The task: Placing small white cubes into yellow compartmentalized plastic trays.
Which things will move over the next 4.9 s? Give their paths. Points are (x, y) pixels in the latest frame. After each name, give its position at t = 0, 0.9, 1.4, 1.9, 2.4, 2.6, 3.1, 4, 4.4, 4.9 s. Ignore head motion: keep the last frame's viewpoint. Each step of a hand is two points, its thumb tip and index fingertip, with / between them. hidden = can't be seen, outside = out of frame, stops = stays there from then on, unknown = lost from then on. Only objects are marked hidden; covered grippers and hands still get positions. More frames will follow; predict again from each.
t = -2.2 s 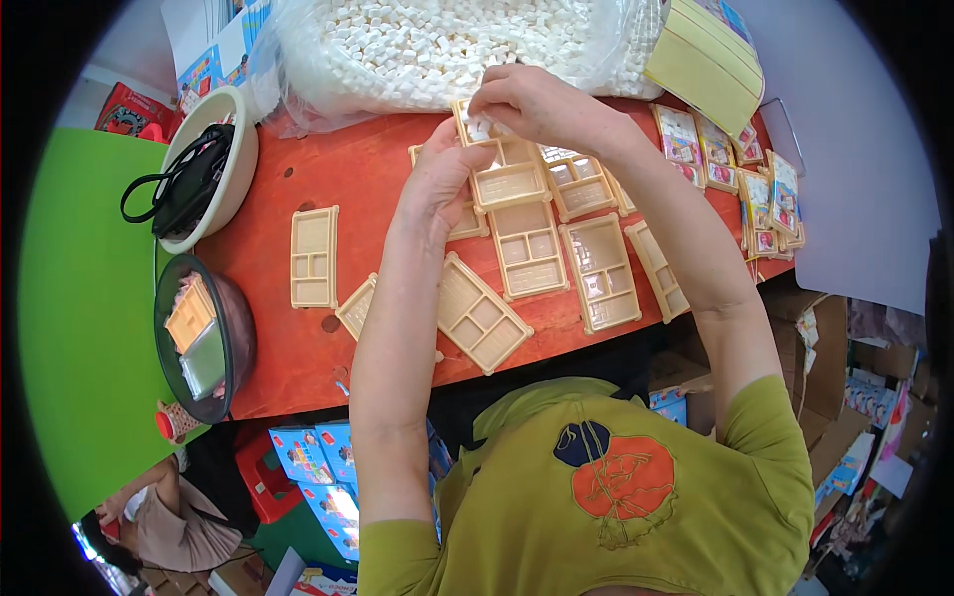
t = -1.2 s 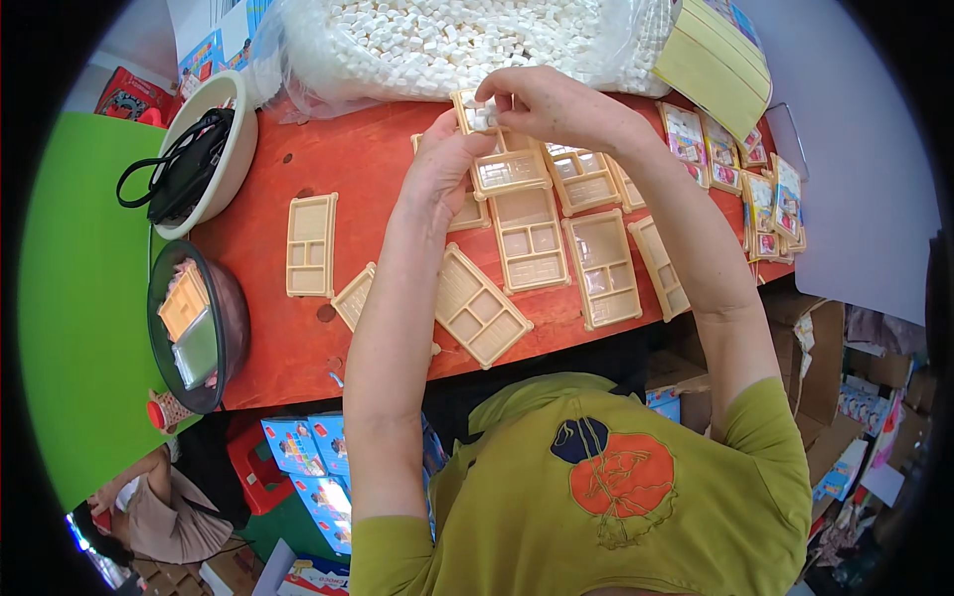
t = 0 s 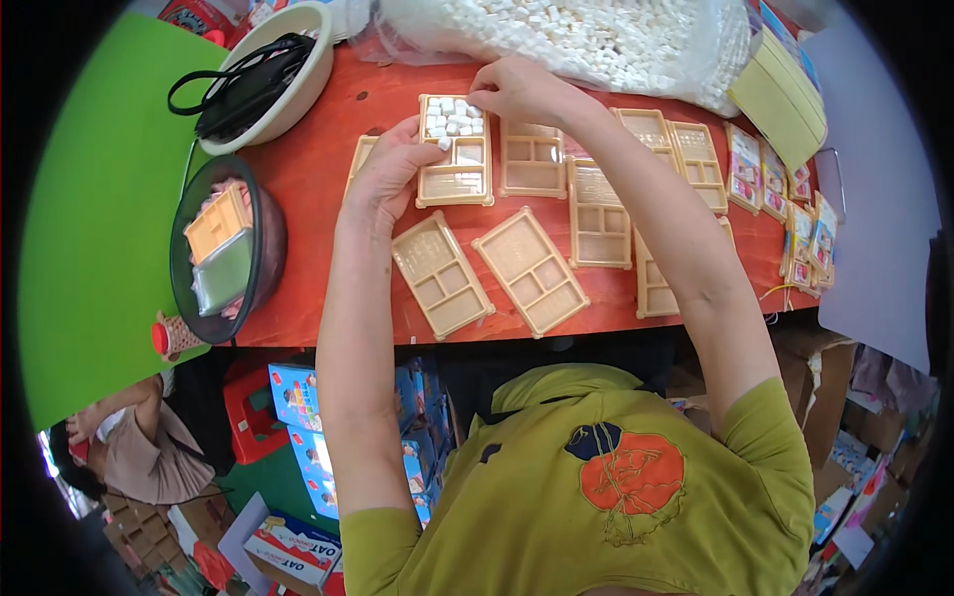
yellow compartment tray: (362, 164) (372, 185) (349, 192) (386, 182) (392, 190) (425, 174) (577, 107) (602, 86) (596, 86) (590, 89)
left hand: (449, 150)/(458, 117) (375, 193)/(349, 177) (349, 189)/(317, 178) (374, 172)/(371, 159) (388, 183)/(381, 165) (421, 164)/(416, 148) (570, 101)/(564, 90) (588, 76)/(579, 64) (583, 72)/(575, 61) (573, 82)/(566, 69)
right hand: (472, 100)/(475, 94) (444, 140)/(449, 135) (469, 104)/(471, 97) (565, 113)/(566, 106) (472, 98)/(474, 96) (500, 75)/(501, 70) (566, 56)/(557, 27) (595, 65)/(578, 49) (589, 52)/(578, 43) (592, 45)/(584, 36)

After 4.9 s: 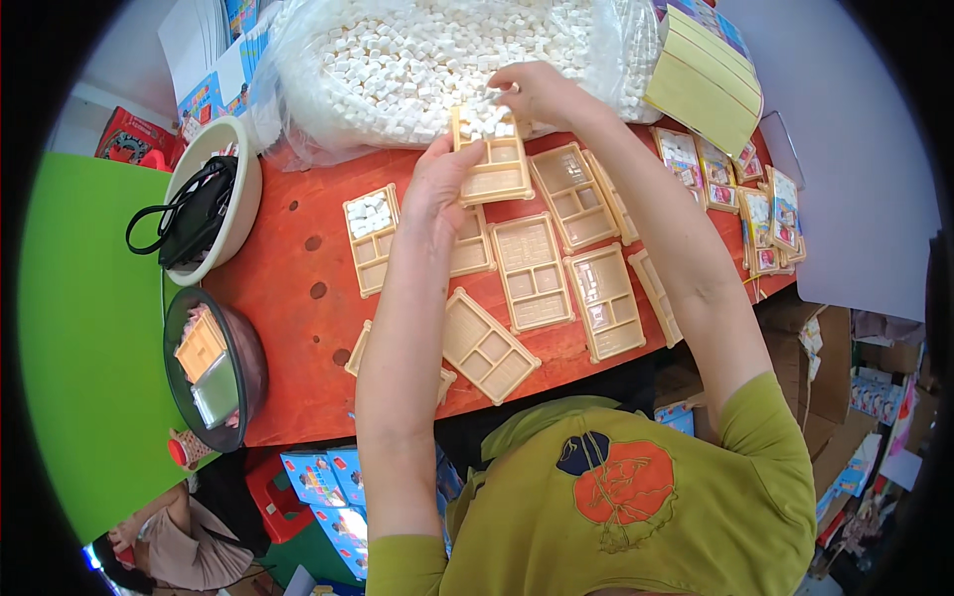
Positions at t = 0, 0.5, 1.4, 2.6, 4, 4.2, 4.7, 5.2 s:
yellow compartment tray: (492, 153) (492, 158) (509, 165) (501, 209) (502, 256) (517, 273) (513, 283) (520, 288)
left hand: (482, 141)/(476, 125) (482, 144)/(480, 132) (501, 150)/(495, 133) (488, 199)/(485, 177) (497, 261)/(492, 221) (508, 274)/(505, 233) (509, 286)/(504, 244) (513, 295)/(509, 250)
right hand: (497, 91)/(489, 82) (498, 105)/(495, 99) (499, 132)/(489, 124) (520, 205)/(523, 194) (532, 291)/(534, 279) (513, 248)/(519, 235) (514, 292)/(521, 281) (536, 256)/(541, 252)

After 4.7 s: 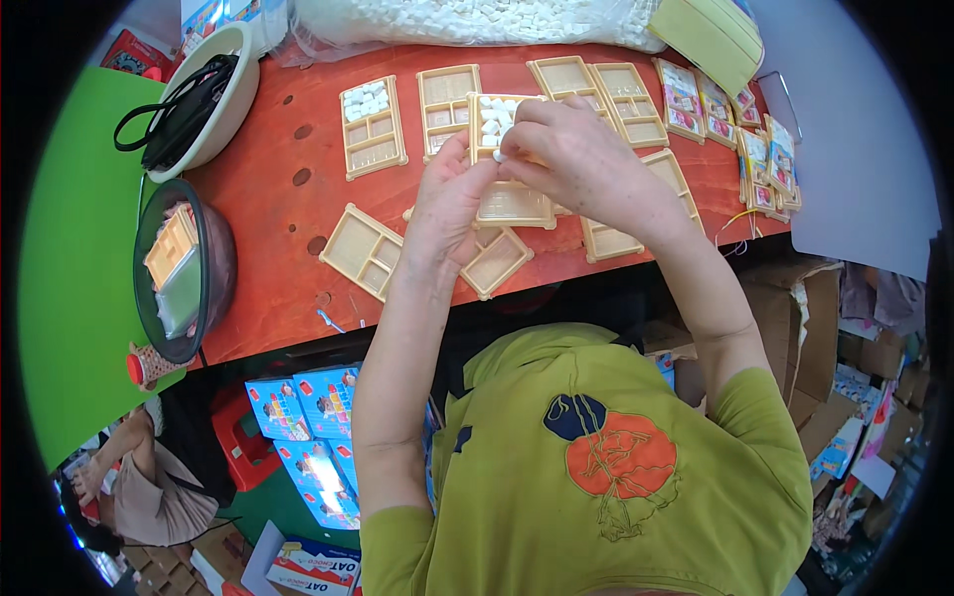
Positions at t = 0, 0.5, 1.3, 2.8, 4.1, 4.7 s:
yellow compartment tray: (511, 161) (517, 169) (442, 174) (303, 149) stops
left hand: (507, 161)/(504, 124) (510, 172)/(509, 133) (428, 174)/(426, 138) (341, 133)/(303, 124) (314, 145)/(286, 124) (349, 127)/(311, 109)
right hand: (513, 163)/(521, 153) (539, 125)/(544, 125) (495, 119)/(497, 112) (495, 18)/(499, 17) (303, 120)/(309, 118) (444, 13)/(446, 4)

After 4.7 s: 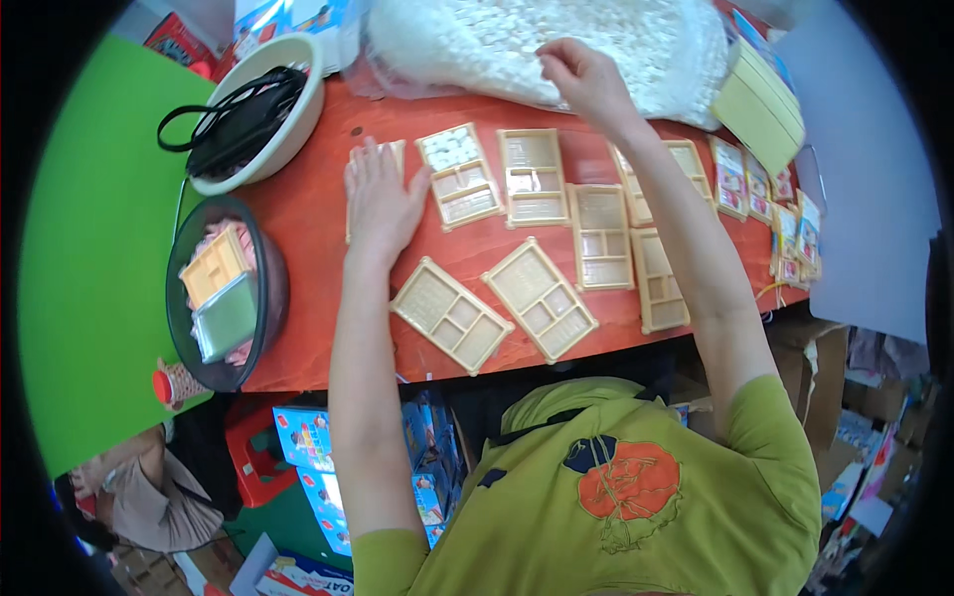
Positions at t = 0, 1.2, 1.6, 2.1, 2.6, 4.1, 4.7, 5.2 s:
left hand: (422, 171)/(381, 143) (556, 201)/(551, 184) (538, 190)/(531, 171) (569, 197)/(546, 155) (507, 112)/(499, 112) (488, 211)/(487, 201) (453, 218)/(452, 212) (411, 276)/(406, 262)
right hand: (534, 71)/(533, 60) (522, 151)/(512, 132) (549, 144)/(543, 130) (563, 149)/(566, 143) (560, 144)/(562, 137) (513, 158)/(510, 148) (506, 141)/(500, 133) (509, 219)/(506, 211)

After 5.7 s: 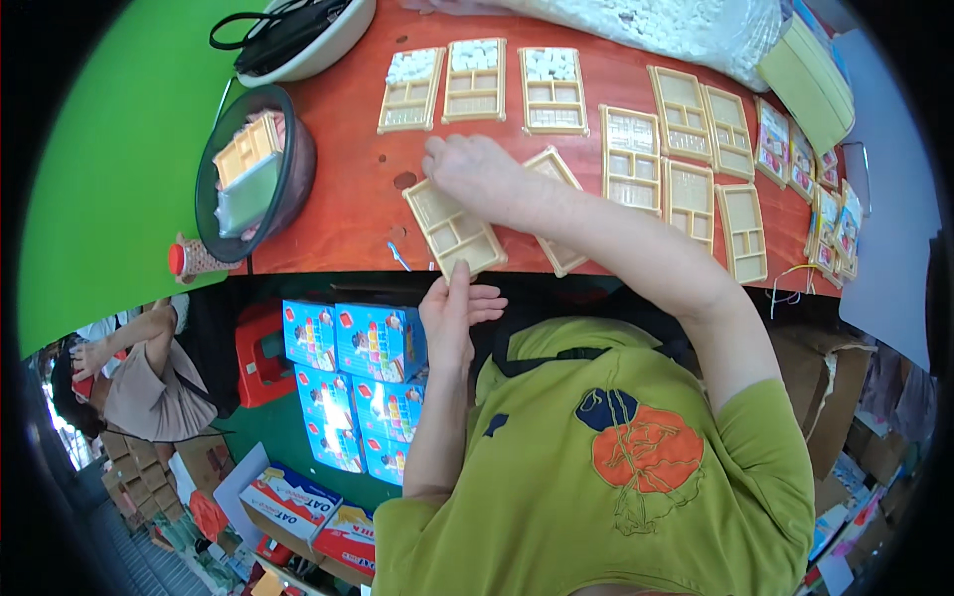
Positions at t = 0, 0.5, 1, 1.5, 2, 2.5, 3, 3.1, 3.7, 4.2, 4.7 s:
yellow compartment tray: (455, 228) (493, 125) (598, 42) (615, 29) (623, 31) (618, 34) (627, 37) (628, 38) (611, 42) (613, 45) (590, 63)
left hand: (459, 263)/(474, 273) (469, 158)/(477, 148) (579, 60)/(587, 52) (597, 44)/(605, 38) (602, 48)/(605, 40) (602, 50)/(606, 44) (611, 54)/(616, 46) (612, 56)/(614, 47) (591, 60)/(595, 50) (597, 64)/(601, 55) (568, 81)/(569, 74)
right hand: (451, 180)/(445, 171) (523, 62)/(527, 56) (617, 17)/outside (616, 9)/outside (656, 39)/(651, 31) (644, 15)/(637, 1) (641, 4)/outside (620, 19)/(619, 16) (647, 27)/(638, 20) (632, 25)/(625, 19) (608, 30)/(608, 25)

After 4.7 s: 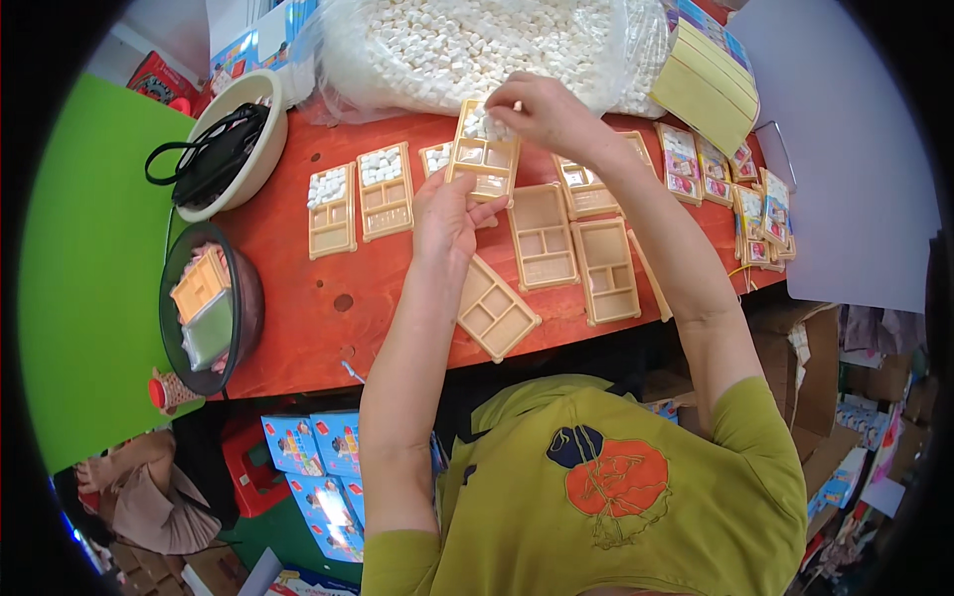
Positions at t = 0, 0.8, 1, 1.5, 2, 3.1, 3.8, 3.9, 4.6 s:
yellow compartment tray: (484, 153) (345, 354) (341, 353) (340, 353) (316, 335) stops
left hand: (470, 174)/(471, 163) (346, 360)/(348, 346) (345, 361)/(342, 354) (364, 364)/(335, 367) (364, 293)/(322, 280) (356, 295)/(328, 276) (342, 313)/(324, 303) (342, 315)/(322, 305) (461, 358)/(476, 378)
right hand: (496, 112)/(496, 105) (340, 294)/(341, 286) (333, 299)/(335, 289) (324, 309)/(323, 300) (420, 233)/(422, 222) (408, 277)/(402, 270) (340, 280)/(342, 271) (334, 267)/(335, 258) (412, 243)/(409, 236)

